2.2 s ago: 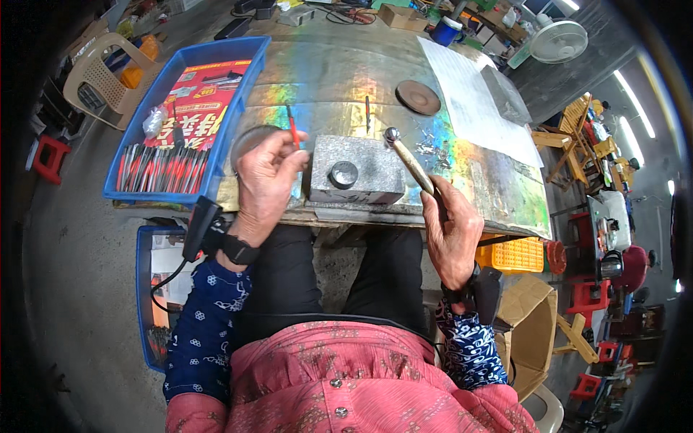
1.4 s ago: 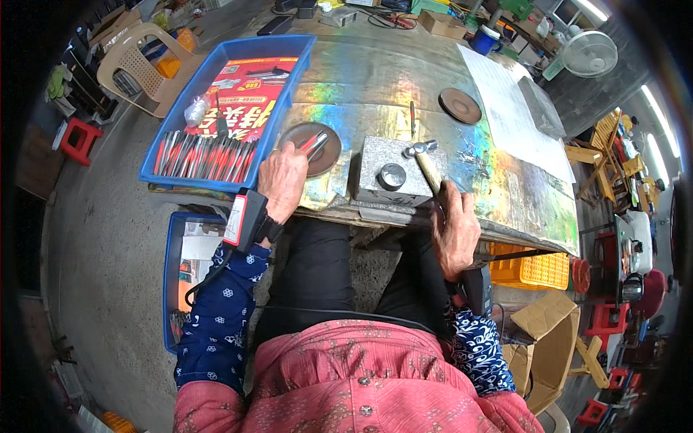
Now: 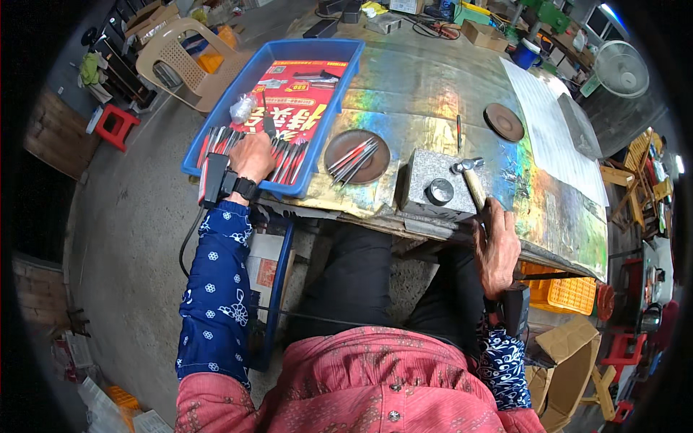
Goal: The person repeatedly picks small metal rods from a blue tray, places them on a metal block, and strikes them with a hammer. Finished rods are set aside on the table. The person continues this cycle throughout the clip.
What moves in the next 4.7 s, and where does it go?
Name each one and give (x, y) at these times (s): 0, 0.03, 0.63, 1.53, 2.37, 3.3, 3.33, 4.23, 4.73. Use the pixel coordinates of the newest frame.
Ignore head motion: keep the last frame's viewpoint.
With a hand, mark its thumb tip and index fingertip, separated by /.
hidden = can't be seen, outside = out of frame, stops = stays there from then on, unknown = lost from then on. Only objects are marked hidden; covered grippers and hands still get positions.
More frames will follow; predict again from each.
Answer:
red and black metal rod: hidden hidden hidden (422, 164) (408, 150) (407, 161) (408, 160) (405, 150) (416, 179)
left hand: (266, 158)/(259, 151) (267, 159)/(260, 152) (263, 133)/(261, 125) (428, 167)/(428, 159) (412, 154)/(412, 147) (414, 173)/(412, 166) (414, 173)/(412, 166) (418, 170)/(418, 163) (423, 188)/(425, 180)
right hand: (479, 223)/(491, 198) (479, 224)/(491, 199) (483, 224)/(498, 204) (501, 228)/(505, 220) (509, 227)/(512, 222) (501, 194)/(505, 198) (500, 193)/(505, 197) (516, 201)/(518, 197) (465, 229)/(464, 216)

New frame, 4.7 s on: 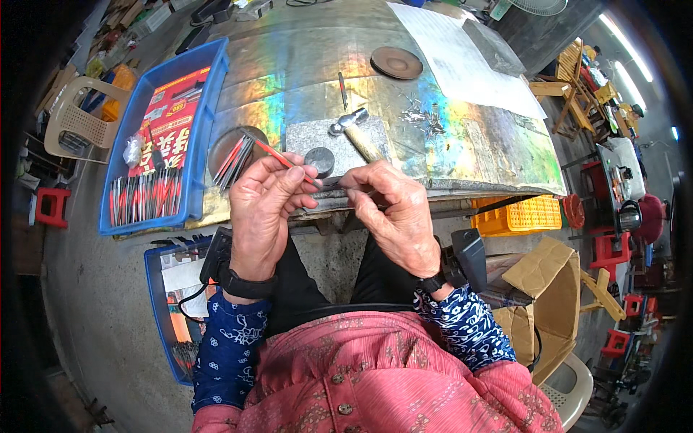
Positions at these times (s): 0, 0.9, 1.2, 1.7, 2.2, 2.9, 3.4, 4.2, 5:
wooden-handled ball-peen hammer: (365, 146) (365, 146) (365, 146) (365, 146) (366, 148) (368, 149) (394, 135) (383, 118) (392, 134)
red and black metal rod: (285, 161) (285, 173) (287, 177) (286, 170) (286, 135) (316, 147) (325, 144) (327, 143) (278, 127)
left hand: (295, 168)/(298, 158) (300, 182)/(303, 170) (300, 186)/(304, 175) (302, 176)/(305, 167) (304, 148)/(303, 140) (318, 157)/(317, 149) (323, 156)/(320, 144) (323, 155)/(319, 144) (291, 144)/(293, 133)
right hand: (358, 195)/(350, 182) (334, 198)/(339, 187) (337, 205)/(342, 198) (332, 196)/(340, 191) (381, 176)/(388, 164) (388, 180)/(389, 154) (426, 185)/(434, 155) (430, 166)/(429, 127) (420, 167)/(422, 144)

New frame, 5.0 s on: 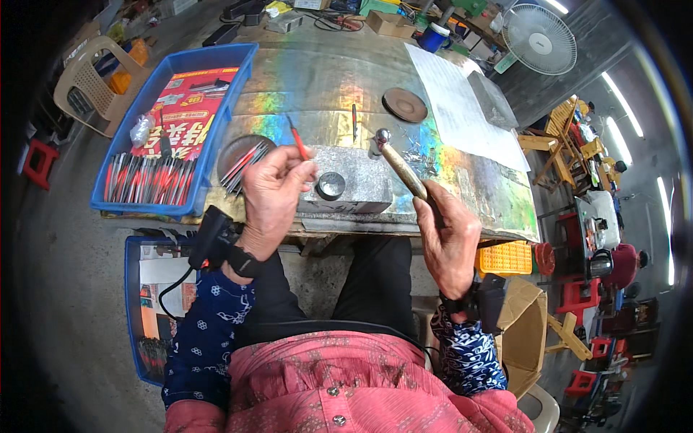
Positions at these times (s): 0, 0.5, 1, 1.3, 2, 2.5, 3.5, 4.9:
wooden-handled ball-peen hammer: (403, 171) (378, 174) (370, 176) (370, 174) (373, 180) stops
red and black metal rod: (300, 144) (244, 160) (248, 158) (249, 158) hidden hidden hidden hidden
red and black metal rod: hidden hidden hidden hidden hidden (158, 133) (293, 157) (301, 168)
left hand: (309, 163)/(311, 153) (244, 182)/(243, 164) (246, 179)/(247, 180) (256, 178)/(250, 175) (167, 170)/(166, 168) (161, 153)/(159, 149) (299, 158)/(300, 150) (313, 180)/(317, 172)
right hand: (420, 204)/(425, 184) (394, 208)/(395, 181) (378, 209)/(387, 183) (380, 210)/(388, 183) (394, 200)/(402, 183) (422, 199)/(426, 193) (413, 171)/(418, 175) (367, 212)/(368, 209)

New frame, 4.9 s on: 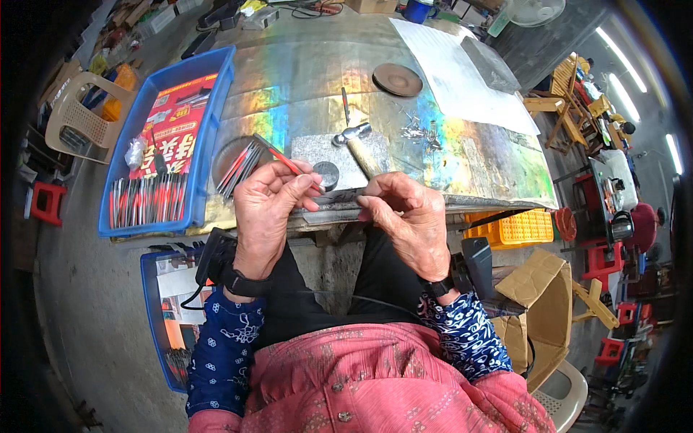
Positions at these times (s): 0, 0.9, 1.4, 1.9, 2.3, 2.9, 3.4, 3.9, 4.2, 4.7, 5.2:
wooden-handled ball-peen hammer: (366, 160) (366, 160) (366, 160) (366, 160) (366, 162) (367, 162) (405, 150) (461, 133) (393, 152) (402, 154) (388, 158)
red and black metal rod: (289, 163) (296, 183) (292, 185) (283, 152) (296, 147) (315, 158) (333, 160) (334, 160) (333, 159) (332, 161) (264, 142)
left hand: (303, 174)/(307, 164) (302, 189)/(311, 179) (307, 191)/(310, 181) (300, 160)/(302, 153) (312, 160)/(314, 153) (322, 168)/(321, 161) (329, 171)/(326, 161) (331, 171)/(327, 160) (329, 170)/(326, 159) (330, 170)/(326, 158) (281, 152)/(288, 146)
right hand: (365, 199)/(365, 196) (347, 210)/(348, 206) (343, 209)/(350, 206) (376, 193)/(385, 189) (379, 200)/(388, 174) (378, 196)/(385, 171) (431, 197)/(438, 169) (450, 199)/(457, 150) (427, 200)/(425, 167) (435, 197)/(431, 173) (410, 189)/(412, 165)

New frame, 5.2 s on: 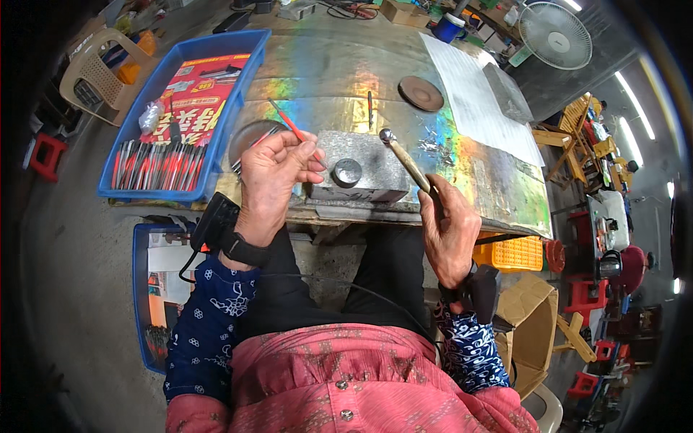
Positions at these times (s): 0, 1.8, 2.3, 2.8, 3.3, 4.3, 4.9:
wooden-handled ball-peen hammer: (409, 165) (385, 165) (389, 172) stops
red and black metal rod: hidden hidden hidden hidden hidden (296, 164) (321, 188)
left hand: (310, 140)/(316, 136) (179, 168)/(170, 162) (165, 163)/(164, 157) (171, 167)/(162, 162) (166, 157)/(160, 156) (302, 172)/(309, 166) (324, 191)/(331, 184)
right hand: (425, 197)/(431, 175) (400, 200)/(408, 173) (399, 203)/(412, 180) (444, 182)/(447, 176) (438, 175)/(439, 175) (402, 214)/(401, 204) (365, 224)/(365, 220)

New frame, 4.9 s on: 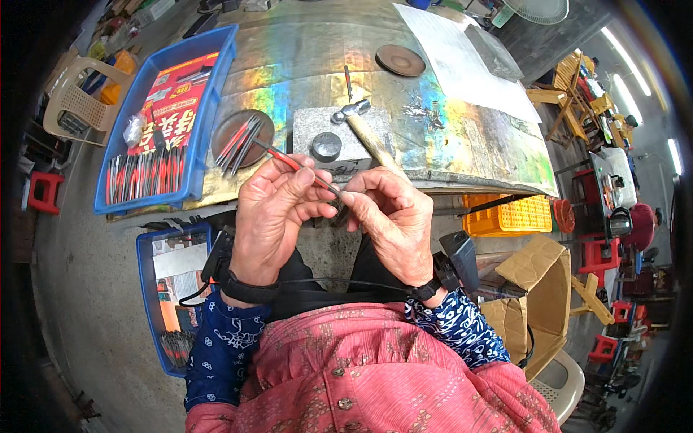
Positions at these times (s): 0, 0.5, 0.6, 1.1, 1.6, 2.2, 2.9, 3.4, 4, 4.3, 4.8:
wooden-handled ball-peen hammer: (369, 140) (369, 140) (369, 140) (369, 140) (369, 140) (367, 138) (369, 135) (425, 118) (391, 123) (551, 69) (406, 119)
red and black metal rod: (297, 166) (294, 167) (296, 168) (298, 168) (285, 143) (299, 121) (323, 129) (334, 130) (335, 131) (335, 130) (331, 127)
left hand: (301, 168)/(308, 160) (298, 168)/(306, 162) (301, 170)/(308, 163) (310, 173)/(312, 161) (295, 146)/(298, 138) (316, 130)/(314, 124) (328, 137)/(324, 134) (332, 139)/(328, 131) stops
right hand: (347, 195)/(347, 192) (348, 192)/(348, 188) (350, 192)/(350, 189) (351, 187)/(353, 187) (360, 175)/(371, 169) (380, 172)/(390, 146) (386, 161)/(394, 143) (439, 166)/(449, 134) (423, 167)/(423, 142) (523, 156)/(530, 102) (429, 156)/(433, 136)

